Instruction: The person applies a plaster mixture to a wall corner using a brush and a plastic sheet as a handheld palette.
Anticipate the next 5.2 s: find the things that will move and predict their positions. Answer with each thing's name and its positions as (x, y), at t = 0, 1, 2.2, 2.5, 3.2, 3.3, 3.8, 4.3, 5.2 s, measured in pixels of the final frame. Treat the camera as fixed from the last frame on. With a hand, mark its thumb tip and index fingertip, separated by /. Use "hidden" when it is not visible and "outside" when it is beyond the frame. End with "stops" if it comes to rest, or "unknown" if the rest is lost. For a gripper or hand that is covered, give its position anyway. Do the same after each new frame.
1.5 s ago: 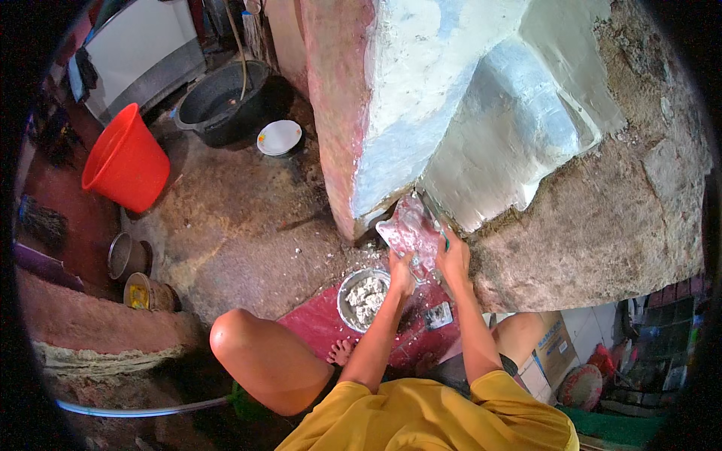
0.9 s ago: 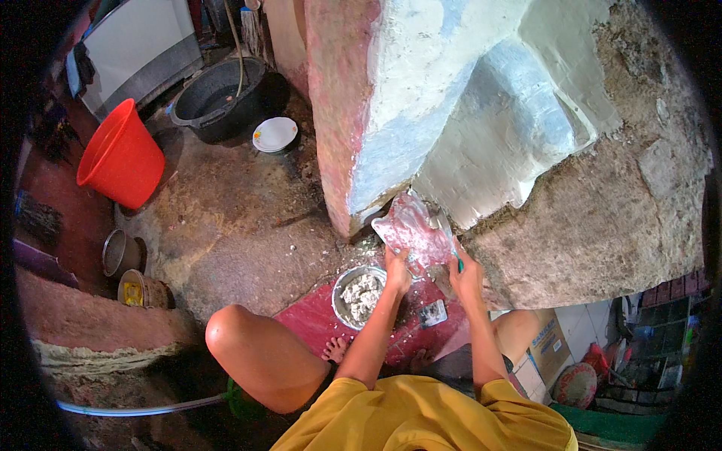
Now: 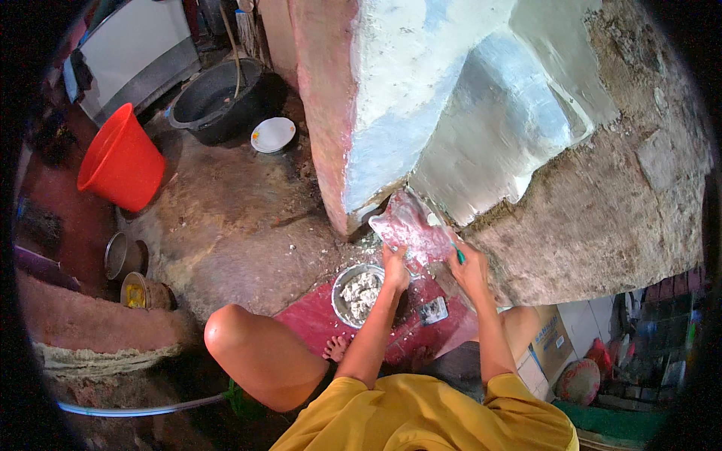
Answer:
pink plaster-smeared plastic sheet: (411, 230) (405, 229) (408, 229) (411, 230) (409, 242) (408, 251) (376, 275) (367, 273) (316, 281)
putty knife with teal handle: (451, 240) (436, 218) (441, 228) (459, 250) (457, 268) (457, 266) (432, 292) (470, 288) (435, 259)
left hand: (406, 246)/(395, 232) (405, 246)/(396, 231) (406, 245)/(397, 233) (404, 246)/(396, 237) (399, 258)/(394, 244) (395, 264)/(390, 248) (349, 282)/(349, 256) (341, 285)/(339, 254) (285, 300)/(278, 277)
right hand: (456, 252)/(453, 236) (441, 233)/(441, 217) (446, 242)/(446, 229) (464, 262)/(463, 247) (466, 281)/(467, 267) (470, 286)/(467, 275) (447, 293)/(448, 303) (479, 301)/(471, 298) (435, 266)/(442, 273)

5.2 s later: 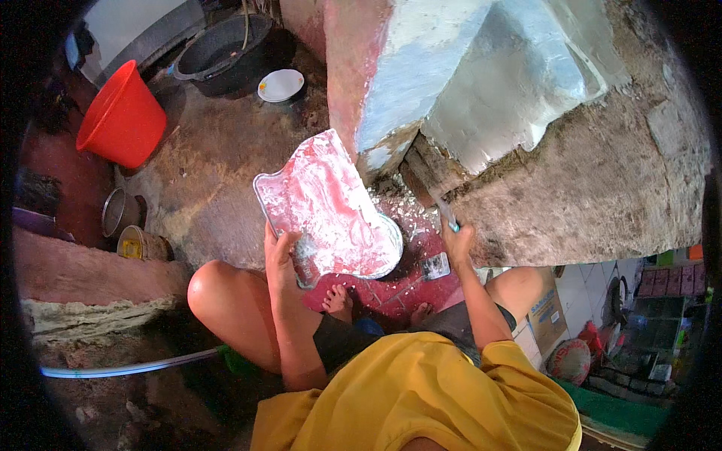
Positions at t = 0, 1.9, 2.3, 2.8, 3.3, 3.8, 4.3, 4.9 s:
pink plaster-smeared plastic sheet: (325, 214) (318, 215) (318, 215) (319, 214) (319, 216) (316, 213) (345, 217) (377, 214)
putty knife with teal handle: (443, 209) (455, 190) (453, 194) (458, 193) (455, 193) (446, 209) (457, 267) (476, 292)
left hand: (292, 232)/(285, 210) (293, 238)/(278, 221) (295, 239)/(282, 224) (297, 237)/(284, 223) (296, 241)/(285, 226) (294, 239)/(283, 224) (320, 238)/(316, 215) (357, 233)/(349, 206)
right hand: (443, 215)/(449, 223) (458, 168)/(459, 169) (456, 174)/(454, 176) (461, 169)/(457, 172) (466, 172)/(457, 174) (453, 189)/(445, 195) (455, 258)/(455, 257) (479, 304)/(473, 297)

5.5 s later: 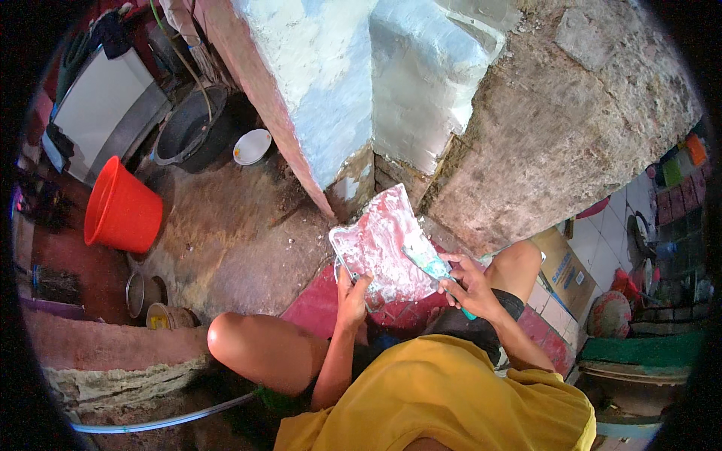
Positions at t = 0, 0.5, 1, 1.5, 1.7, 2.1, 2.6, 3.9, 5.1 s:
pink plaster-smeared plastic sheet: (386, 249) (372, 253) (329, 266) (343, 259) (352, 257) (360, 254) (306, 261) (318, 281) (327, 260)
putty knife with teal handle: (439, 273) (419, 245) (428, 239) (390, 192) (394, 179) (390, 166) (387, 259) (362, 275) (394, 190)
left hand: (369, 276)/(360, 252) (355, 277)/(349, 252) (317, 278)/(307, 264) (334, 269)/(322, 256) (343, 265)/(330, 253) (352, 262)/(342, 250) (303, 269)/(292, 257) (309, 297)/(318, 286) (314, 278)/(317, 279)
right hand: (445, 282)/(443, 258) (430, 264)/(426, 236) (431, 256)/(430, 231) (390, 199)/(389, 188) (391, 182)/(393, 183) (388, 170)/(396, 173) (404, 262)/(386, 250) (372, 282)/(373, 281) (388, 186)/(388, 186)

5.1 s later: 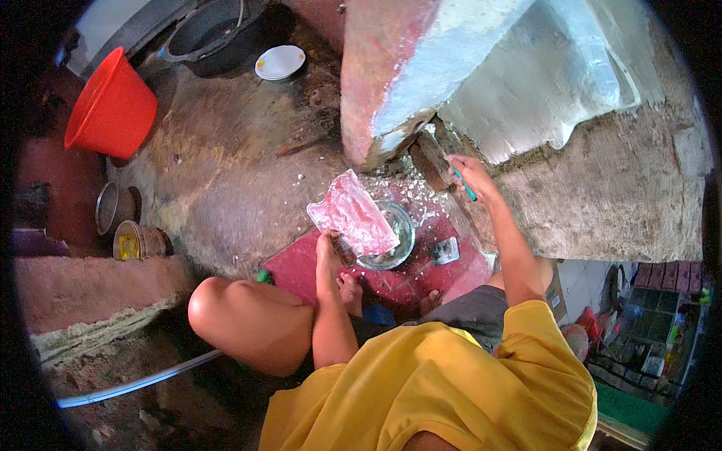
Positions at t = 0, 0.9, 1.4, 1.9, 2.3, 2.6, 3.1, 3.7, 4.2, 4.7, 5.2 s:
pink plaster-smeared plastic sheet: (353, 215) (366, 218) (369, 222) (378, 229) (388, 230) (383, 233) (382, 224) (383, 225) (381, 219) (388, 213) (402, 217)
putty knife with teal handle: (452, 166) (459, 149) (454, 151) (445, 158) (435, 160) (446, 158) (455, 164) (461, 170) (469, 178) (485, 206) (461, 225)
left hand: (334, 232)/(337, 235) (348, 230)/(351, 235) (351, 232)/(353, 237) (361, 233)/(365, 237) (372, 235)/(374, 232) (368, 236)/(372, 232) (366, 233)/(370, 228) (368, 233)/(372, 229) (367, 230)/(371, 221) (373, 220)/(376, 216) (375, 218)/(378, 205)
right hand: (450, 160)/(445, 159) (458, 142)/(460, 148) (458, 147)/(456, 153) (449, 154)/(445, 156) (440, 157)/(438, 154) (450, 154)/(448, 156) (458, 155)/(455, 160) (467, 164)/(463, 171) (476, 175)/(473, 181) (489, 206)/(485, 209) (474, 239)/(473, 229)

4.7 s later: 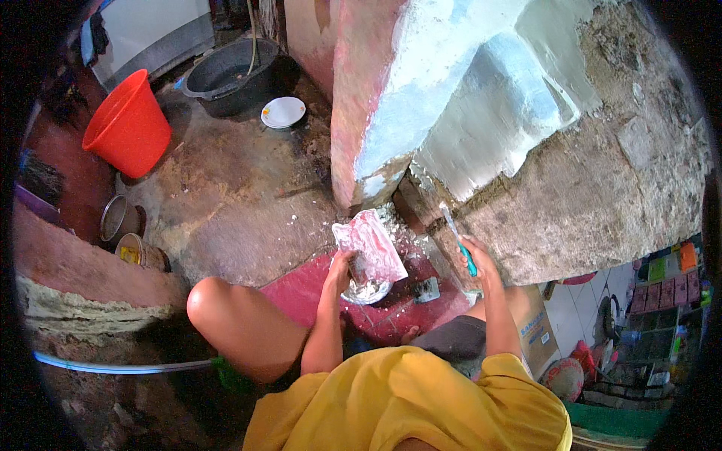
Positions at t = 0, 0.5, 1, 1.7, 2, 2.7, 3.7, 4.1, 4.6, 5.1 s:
pink plaster-smeared plastic sheet: (369, 247) (379, 247) (381, 249) (367, 238) (380, 247) (375, 254) (374, 234) (373, 232) (382, 240) (390, 234)
putty knife with teal handle: (458, 240) (429, 251) (433, 267) (439, 278) (432, 250) (433, 274) (445, 296) (438, 286) (423, 264) (439, 249)
left hand: (355, 253)/(358, 250) (354, 245)/(359, 236) (355, 249)/(360, 236) (343, 247)/(345, 234) (354, 248)/(357, 235) (351, 250)/(355, 237) (356, 248)/(355, 232) (358, 249)/(357, 235) (367, 254)/(368, 240) (376, 246)/(376, 234)
right hand: (461, 240)/(458, 243) (442, 263)/(439, 254) (444, 280)/(443, 275) (452, 292)/(452, 287) (443, 267)/(443, 256) (442, 276)/(435, 278) (448, 304)/(447, 283) (441, 296)/(442, 275) (426, 276)/(429, 255) (438, 252)/(437, 242)

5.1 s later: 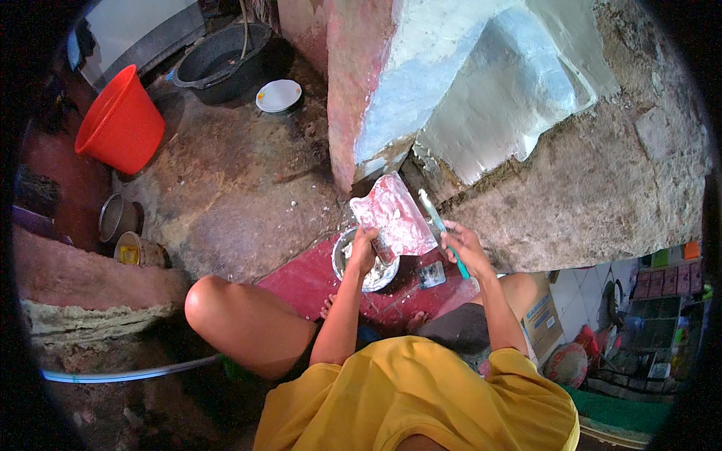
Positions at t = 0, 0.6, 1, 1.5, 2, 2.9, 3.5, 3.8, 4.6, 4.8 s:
pink plaster-smeared plastic sheet: (393, 218) (408, 206) (401, 207) (407, 209) (402, 212) (392, 223) (392, 217) (397, 206) (397, 211) (391, 213)
putty knife with teal handle: (444, 233) (444, 194) (449, 196) (456, 205) (440, 190) (455, 231) (421, 235) (436, 220) (467, 203) (466, 208)
left hand: (378, 230)/(378, 218) (395, 217)/(393, 206) (389, 218)/(387, 209) (393, 220)/(393, 212) (390, 224)/(390, 217) (374, 224)/(380, 214) (385, 230)/(386, 219) (388, 213)/(387, 203) (389, 219)/(389, 210) (384, 221)/(383, 212)
right hand: (444, 236)/(442, 226) (445, 187)/(437, 187) (454, 189)/(444, 190) (459, 201)/(451, 202) (444, 185)/(440, 187) (466, 243)/(461, 226) (423, 246)/(423, 229) (438, 227)/(436, 216) (470, 199)/(467, 203) (473, 205)/(469, 211)

